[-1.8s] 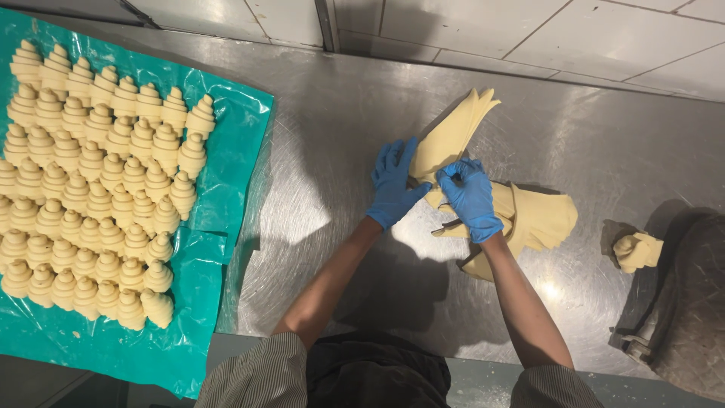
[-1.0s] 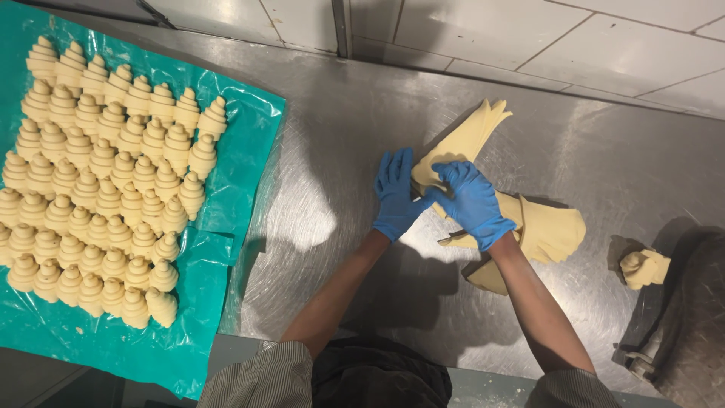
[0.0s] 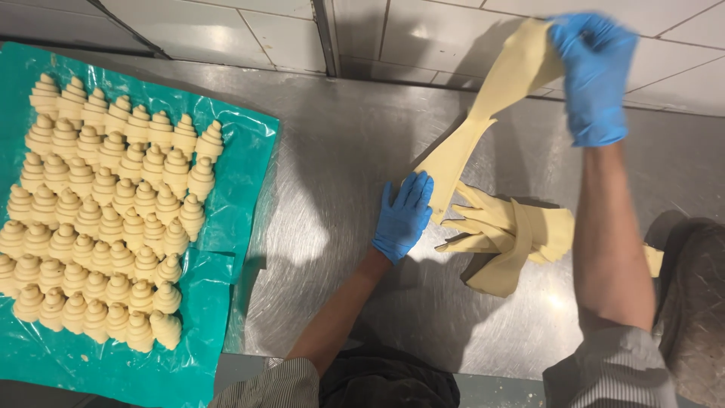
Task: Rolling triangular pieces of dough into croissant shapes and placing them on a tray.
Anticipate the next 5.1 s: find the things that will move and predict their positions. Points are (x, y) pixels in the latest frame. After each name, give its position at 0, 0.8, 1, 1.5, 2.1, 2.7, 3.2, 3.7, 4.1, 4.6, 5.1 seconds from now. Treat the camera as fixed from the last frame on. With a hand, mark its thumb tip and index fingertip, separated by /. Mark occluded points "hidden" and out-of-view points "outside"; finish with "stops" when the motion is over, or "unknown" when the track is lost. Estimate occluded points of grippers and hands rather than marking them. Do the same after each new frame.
pale dough triangle (croissant): (515, 68) (360, 249) (364, 257) (365, 254) (363, 250) (362, 238) (363, 237) (360, 243) (361, 237) stops
left hand: (430, 209)/(428, 180) (342, 274)/(355, 265) (342, 281)/(359, 269) (342, 294)/(351, 291) (379, 327)/(369, 282) (376, 332)/(368, 287) (371, 334)/(362, 291) (350, 327)/(336, 284) (358, 348)/(348, 298) (364, 336)/(352, 285) (367, 336)/(352, 284)
right hand: (554, 31)/(553, 33) (384, 287)/(379, 276) (376, 248)/(362, 242) (365, 240)/(361, 235) (365, 221)/(361, 215) (368, 160)/(361, 162) (374, 119)/(371, 122) (363, 320)/(376, 291) (359, 331)/(368, 302) (349, 316)/(359, 286) (354, 314)/(359, 284)

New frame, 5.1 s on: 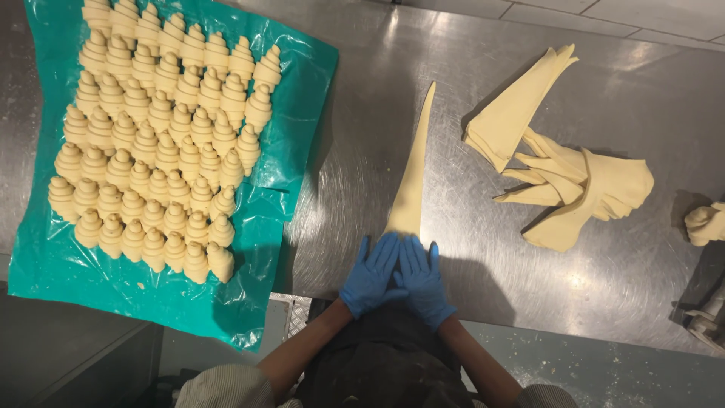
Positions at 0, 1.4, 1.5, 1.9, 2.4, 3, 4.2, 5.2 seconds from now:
pale dough triangle (croissant): (409, 193) (411, 195) (411, 196) (423, 182) (433, 193) (435, 204) (442, 206) (443, 203)
left hand: (408, 293)/(395, 242) (403, 220)/(405, 196) (407, 220)/(411, 191) (416, 200)/(417, 169) (419, 200)/(425, 181) (428, 212)/(433, 192) (429, 213)/(442, 192) (433, 211)/(447, 190)
right hand: (395, 271)/(403, 243) (409, 221)/(411, 201) (411, 218)/(413, 201) (417, 207)/(447, 151) (442, 208)/(438, 166) (451, 218)/(450, 175) (462, 209)/(467, 174) (464, 205)/(469, 172)

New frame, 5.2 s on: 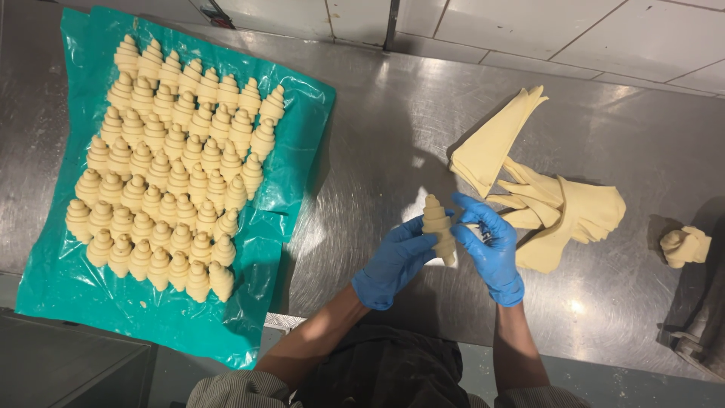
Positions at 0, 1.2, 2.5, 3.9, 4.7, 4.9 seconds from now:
pale dough triangle (croissant): (437, 229) (286, 243) (89, 251) stops
pale dough triangle (croissant): (492, 144) (492, 144) (492, 144) (509, 159) (575, 57) (477, 188)
left hand: (428, 236)/(441, 216) (277, 260)/(272, 238) (98, 266)/(71, 272) (488, 199)/(483, 170) (483, 192)/(464, 162) (443, 210)/(450, 196)
right hand: (457, 230)/(461, 200) (373, 227)/(373, 192) (482, 176)/(507, 150) (524, 123)/(516, 126) (609, 132)/(601, 118) (501, 254)/(495, 227)

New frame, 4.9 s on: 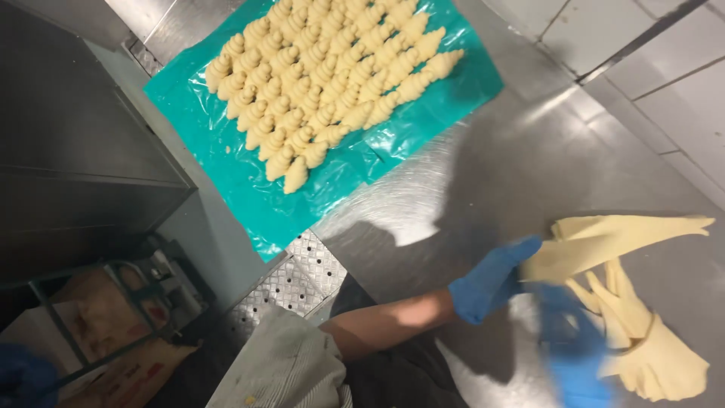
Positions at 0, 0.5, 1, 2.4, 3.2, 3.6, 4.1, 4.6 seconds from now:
pale dough triangle (croissant): (572, 254) (455, 272) (454, 257) (465, 235) (464, 240) (460, 242) (457, 246) (464, 243)
left hand: (523, 250)/(536, 244) (442, 257)/(461, 259) (417, 257)/(425, 259) (419, 309)/(437, 267) (407, 300)/(427, 255) (398, 306)/(419, 260) (399, 318)/(424, 271) (409, 314)/(435, 265)
right hand: (542, 326)/(557, 299) (496, 265)/(475, 246) (484, 241)/(489, 229) (529, 179)/(521, 175) (416, 288)/(449, 278) (413, 303)/(444, 292) (398, 290)/(427, 276) (411, 290)/(440, 275)

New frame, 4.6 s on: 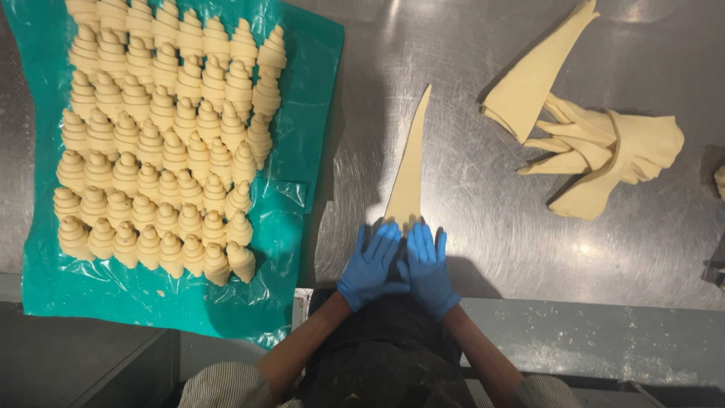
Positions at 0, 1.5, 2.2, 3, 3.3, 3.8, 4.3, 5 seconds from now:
pale dough triangle (croissant): (408, 187) (405, 193) (408, 184) (428, 195) (431, 201) (436, 210) (438, 212) (449, 211)
left hand: (412, 285)/(398, 229) (395, 220)/(399, 192) (402, 211)/(411, 178) (420, 202)/(428, 183) (421, 204)/(429, 188) (427, 214)/(435, 197) (435, 220)/(443, 200) (436, 216)/(446, 194)
right hand: (399, 263)/(410, 231) (406, 219)/(408, 200) (407, 204)/(412, 184) (429, 209)/(425, 157) (444, 217)/(438, 167) (456, 223)/(452, 176) (455, 221)/(453, 177) (469, 213)/(472, 171)

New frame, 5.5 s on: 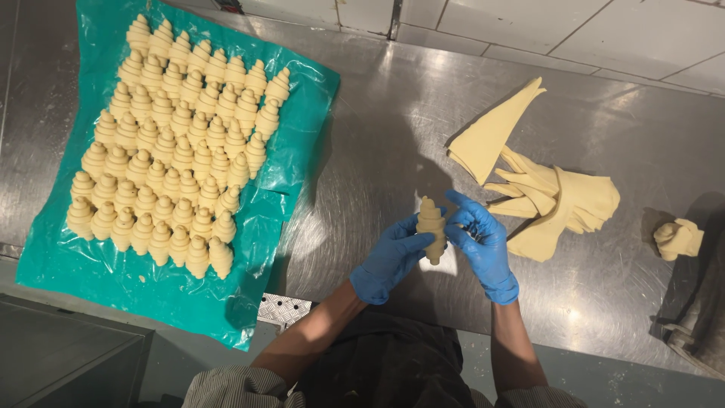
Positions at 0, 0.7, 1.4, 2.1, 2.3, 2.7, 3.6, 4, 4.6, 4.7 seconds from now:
pale dough triangle (croissant): (432, 230) (338, 253) (225, 281) (222, 281) (221, 279) (218, 277) (224, 288) stops
left hand: (427, 235)/(437, 214) (334, 263)/(336, 241) (237, 288)/(211, 275) (237, 286)/(209, 276) (234, 285)/(207, 275) (238, 281)/(195, 274) (442, 249)/(442, 225) (493, 205)/(492, 173) (491, 197)/(494, 181) (489, 196)/(494, 181)
right hand: (448, 231)/(452, 195) (372, 245)/(365, 211) (392, 229)/(385, 208) (408, 233)/(401, 212) (414, 235)/(407, 214) (435, 236)/(433, 231) (476, 171)/(480, 161) (492, 153)/(493, 150) (487, 163)/(495, 142) (491, 164)/(492, 153)

